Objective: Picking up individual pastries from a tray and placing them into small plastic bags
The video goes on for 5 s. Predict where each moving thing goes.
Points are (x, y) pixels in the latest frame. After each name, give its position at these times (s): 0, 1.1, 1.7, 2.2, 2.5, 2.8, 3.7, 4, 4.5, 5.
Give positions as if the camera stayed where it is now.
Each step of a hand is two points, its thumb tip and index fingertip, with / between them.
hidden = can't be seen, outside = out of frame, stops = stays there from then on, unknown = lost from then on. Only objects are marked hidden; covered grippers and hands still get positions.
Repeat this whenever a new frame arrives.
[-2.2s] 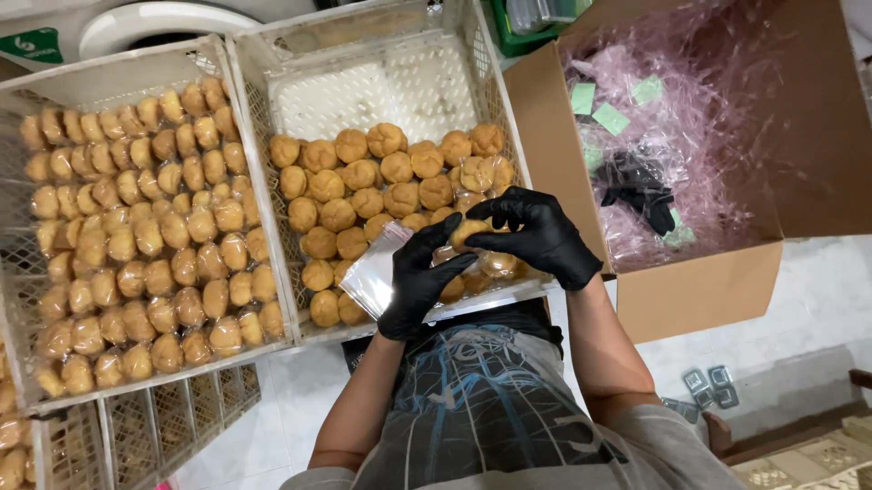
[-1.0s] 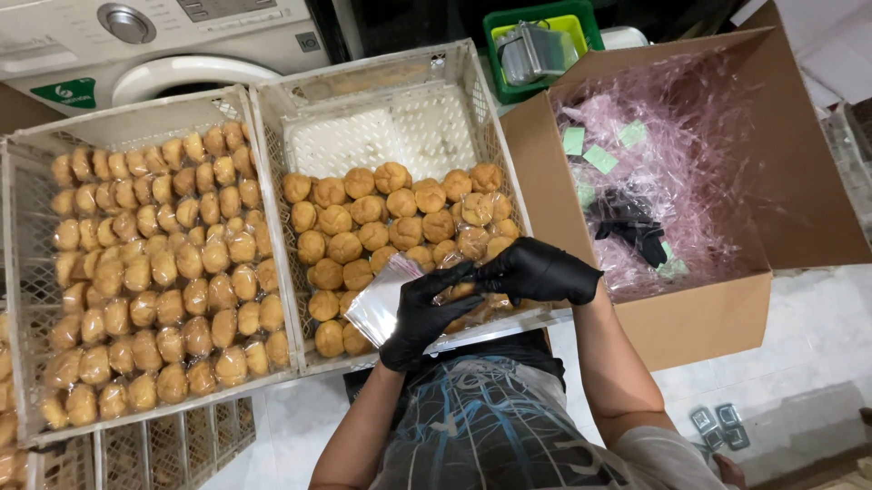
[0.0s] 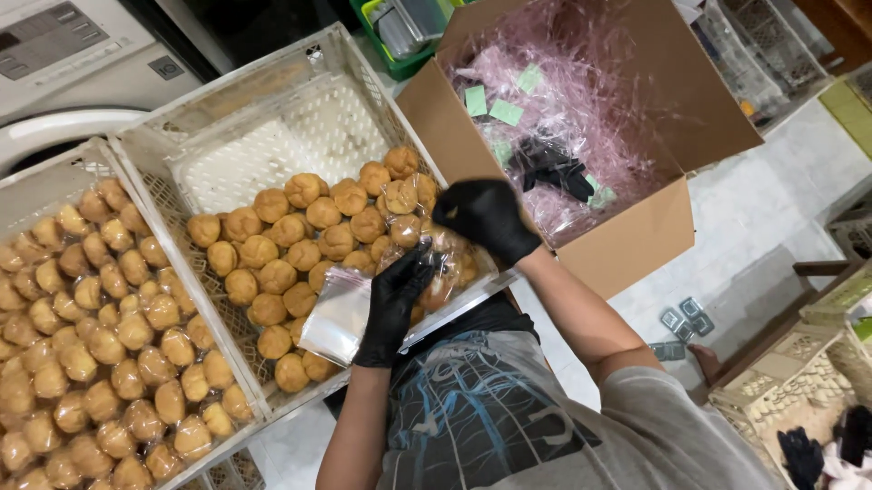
round golden pastry: (433, 287) (452, 283) (425, 261) (421, 264) (422, 272) (433, 294) (392, 278) stops
round golden pastry: (305, 191) (305, 191) (305, 191) (305, 191) (305, 191) (305, 191) (297, 194) (298, 193) (343, 269) (377, 256)
small clear plastic bag: (435, 271) (449, 272) (425, 251) (422, 263) (422, 272) (432, 292) (392, 278) stops
small clear plastic bag: hidden hidden hidden hidden hidden hidden hidden hidden (291, 307) (368, 266)
left hand: (428, 270)/(426, 243) (453, 264)/(435, 234) (410, 248)/(406, 219) (414, 257)/(413, 236) (417, 262)/(408, 246) (429, 313)/(405, 282) (333, 304)/(318, 307) (324, 296)/(314, 294) (280, 298)/(255, 297) (369, 270)/(363, 247)
right hand: (431, 221)/(439, 208) (440, 238)/(449, 224) (608, 73)/(604, 49) (422, 257)/(428, 236) (432, 251)/(421, 241) (418, 268)/(410, 254) (298, 212)/(285, 184) (292, 209)/(283, 171) (341, 290)/(324, 252) (366, 237)/(376, 226)

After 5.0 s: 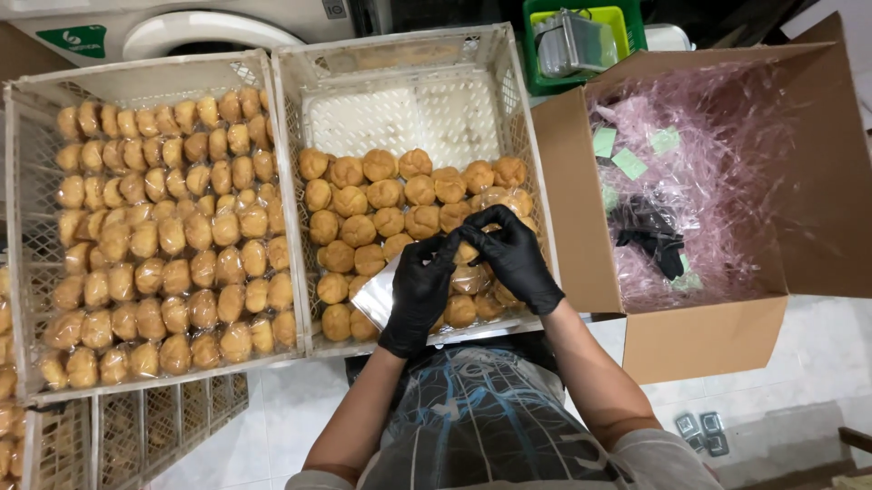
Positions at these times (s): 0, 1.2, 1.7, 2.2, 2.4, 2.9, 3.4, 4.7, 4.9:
round golden pastry: (466, 250) (479, 275) (492, 290) (506, 296) (503, 294) (480, 276) (473, 267) (498, 228) (486, 225)
small clear plastic bag: (452, 256) (475, 277) (499, 274) (507, 281) (504, 283) (484, 264) (476, 261) (498, 228) (486, 225)
stack of clear plastic bags: (380, 293) (380, 293) (380, 293) (380, 293) (380, 293) (380, 293) (380, 293) (411, 285) (405, 283)
left hand: (450, 260)/(456, 237) (491, 268)/(481, 234) (504, 274)/(504, 243) (510, 279)/(507, 237) (510, 276)/(509, 242) (491, 265)/(483, 230) (472, 264)/(478, 236) (398, 273)/(369, 257) (380, 259)/(372, 267)
right hand: (466, 229)/(477, 223) (502, 264)/(492, 258) (529, 226)/(540, 226) (524, 241)/(535, 237) (508, 251)/(523, 239) (719, 168)/(705, 157) (564, 241)/(549, 221) (474, 252)/(481, 233) (427, 157)/(434, 147)

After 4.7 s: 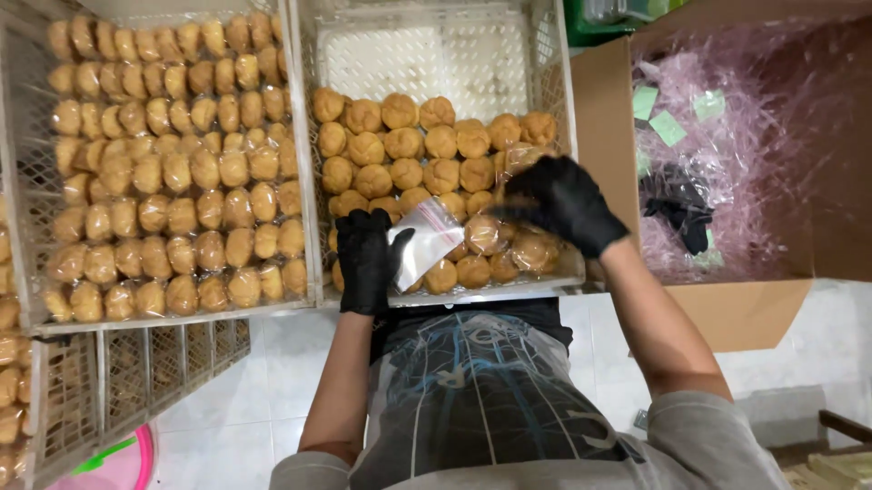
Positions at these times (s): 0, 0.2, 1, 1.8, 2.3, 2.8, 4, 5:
round golden pastry: (436, 113) (436, 113) (491, 175) (494, 199) (479, 234) (494, 250) (480, 230) (474, 257)
small clear plastic bag: hidden hidden (444, 206) (474, 215) (479, 233) (497, 239) (483, 220) (477, 255)
stack of clear plastic bags: (425, 241) (422, 237) (401, 245) stops
left hand: (408, 229)/(380, 210) (393, 211)/(383, 220) (426, 202)/(427, 198) (482, 223)/(465, 192) (505, 245)/(493, 211) (505, 234)/(507, 202) (476, 208)/(481, 182) (469, 246)/(471, 209)
right hand: (495, 210)/(503, 190) (451, 103)/(459, 93) (482, 168)/(513, 161) (504, 203)/(512, 175) (509, 235)/(500, 237) (514, 193)/(527, 178) (783, 110)/(774, 111) (520, 226)/(497, 221)

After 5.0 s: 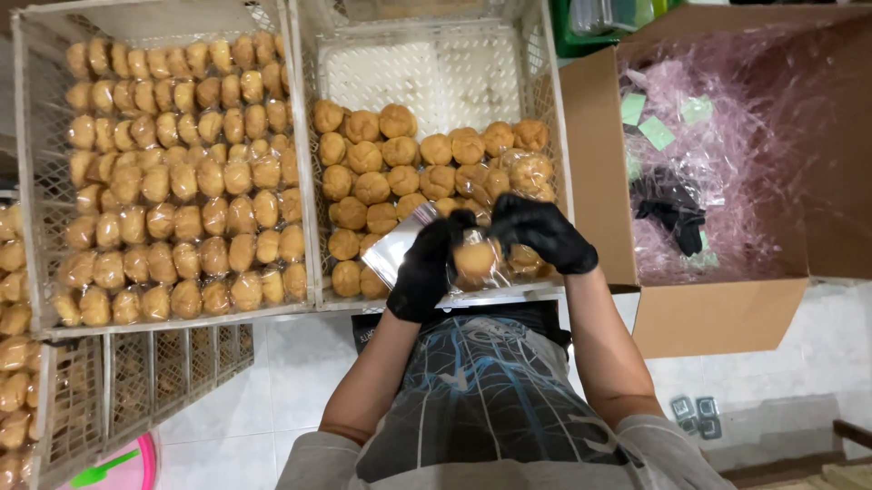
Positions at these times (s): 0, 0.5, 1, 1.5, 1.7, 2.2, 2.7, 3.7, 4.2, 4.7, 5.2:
round golden pastry: (474, 260) (504, 208) hidden hidden hidden hidden hidden hidden hidden hidden hidden
round golden pastry: (396, 121) (396, 121) (396, 121) (385, 117) (385, 162) (465, 198) (487, 202) (507, 239) (517, 240) (500, 255) (517, 254)
small clear plastic bag: (477, 259) (501, 208) hidden hidden hidden hidden hidden hidden hidden hidden hidden
small clear plastic bag: hidden hidden hidden hidden hidden (428, 235) (474, 220) (491, 249) (503, 250) (499, 260) (517, 245)
stack of clear plastic bags: (396, 248) (421, 244) (412, 247) (418, 250) (420, 253) (405, 251) stops
left hand: (469, 250)/(470, 214) (433, 234)/(428, 203) (397, 224)/(398, 214) (408, 226)/(405, 216) (398, 230)/(394, 220) (430, 230)/(417, 213) (459, 220)/(461, 200) (501, 258)/(487, 224) (522, 267)/(503, 221) (508, 262)/(494, 226) (527, 240)/(522, 206)
right hand: (517, 229)/(495, 225) (518, 219)/(525, 209) (408, 124)/(418, 87) (383, 135)/(396, 109) (388, 172)/(391, 146) (470, 199)/(485, 171) (500, 185)/(516, 184) (513, 254)/(514, 233) (521, 252)/(525, 235) (523, 253)/(536, 266) (519, 217)/(531, 210)

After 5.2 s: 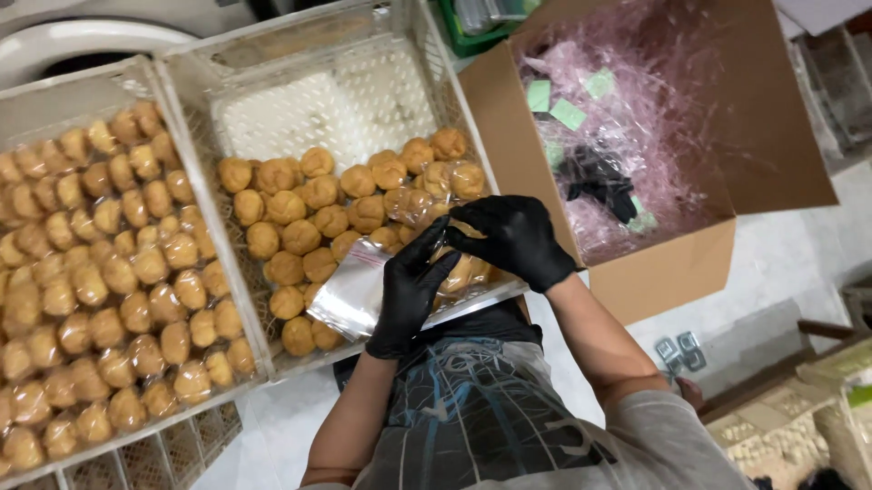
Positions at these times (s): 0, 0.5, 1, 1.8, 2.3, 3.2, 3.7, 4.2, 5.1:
round golden pastry: (456, 271) (449, 251) (444, 250) (435, 268) (430, 256) (425, 231) hidden hidden hidden
round golden pastry: (316, 162) (316, 162) (316, 162) (316, 162) (316, 162) (308, 145) (427, 223) (441, 253) (463, 273)
small clear plastic bag: (455, 261) (452, 239) (447, 245) (434, 265) (430, 256) (425, 231) hidden hidden hidden
small clear plastic bag: hidden hidden hidden hidden hidden hidden (421, 248) (439, 260) (464, 259)
left hand: (463, 256)/(449, 223) (444, 242)/(440, 209) (432, 231)/(440, 218) (414, 265)/(415, 235) (413, 268)/(396, 236) (337, 257)/(321, 246) (409, 245)/(396, 238) (451, 268)/(433, 240) (469, 261)/(460, 226)
right hand: (447, 237)/(457, 227) (661, 137)/(666, 108) (461, 254)/(465, 231) (441, 266)/(452, 254) (442, 247)/(437, 236) (307, 166)/(288, 115) (414, 222)/(448, 207) (458, 254)/(454, 238) (484, 219)/(496, 206)

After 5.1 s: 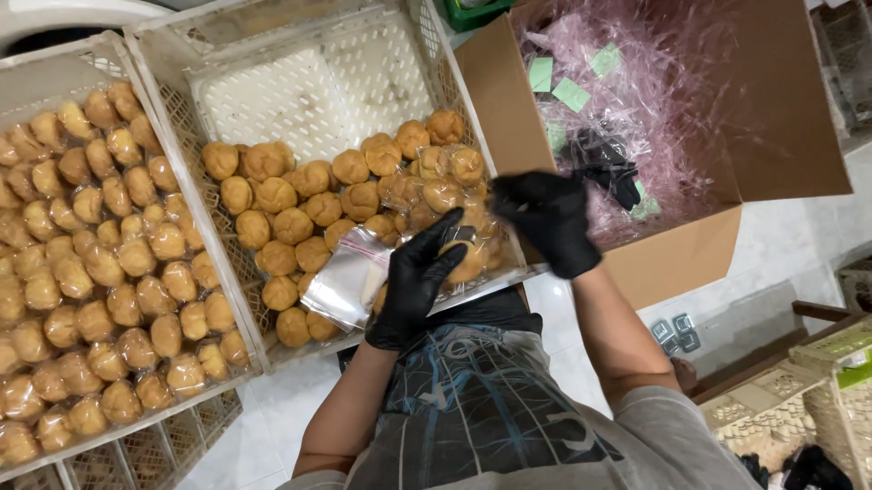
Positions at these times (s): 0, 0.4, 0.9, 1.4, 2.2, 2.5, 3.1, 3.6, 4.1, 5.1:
round golden pastry: (462, 261) (438, 238) (435, 241) (425, 295) (343, 90) stops
small clear plastic bag: (463, 246) (442, 226) (437, 240) (426, 290) (343, 90) stops
stack of clear plastic bags: (347, 280) (347, 280) (347, 280) (347, 280) (370, 266) (363, 268) (369, 269) stops
wrapped golden pastry: hidden hidden hidden (410, 171) (381, 99) (370, 74) (356, 35) stops
wrapped golden pastry: hidden hidden hidden hidden hidden (378, 82) (324, 56) stops
wrapped golden pastry: (466, 165) (466, 165) (466, 165) (466, 165) (466, 165) (466, 165) (446, 171) (356, 70) (356, 70) hidden
wrapped golden pastry: hidden hidden hidden hidden hidden (411, 195) (411, 195) (410, 189) (398, 121) (370, 57)
wrapped golden pastry: hidden hidden hidden hidden hidden (465, 215) (465, 215) (465, 215) (439, 168) (412, 64)
left hand: (468, 250)/(460, 213) (427, 227)/(425, 194) (438, 253)/(430, 222) (410, 282)/(396, 257) (361, 258)/(330, 225) (332, 258)/(331, 243) (348, 259)/(349, 249) (349, 258)/(347, 249) (349, 259)/(349, 249) (338, 252)/(329, 236)
right hand: (484, 205)/(497, 192) (713, 70)/(729, 15) (447, 241)/(451, 214) (452, 276)/(437, 274) (442, 217)/(402, 176) (376, 124)/(364, 24) (458, 197)/(424, 147) (416, 221)/(384, 159) (404, 157)/(370, 106) (435, 271)/(403, 226)

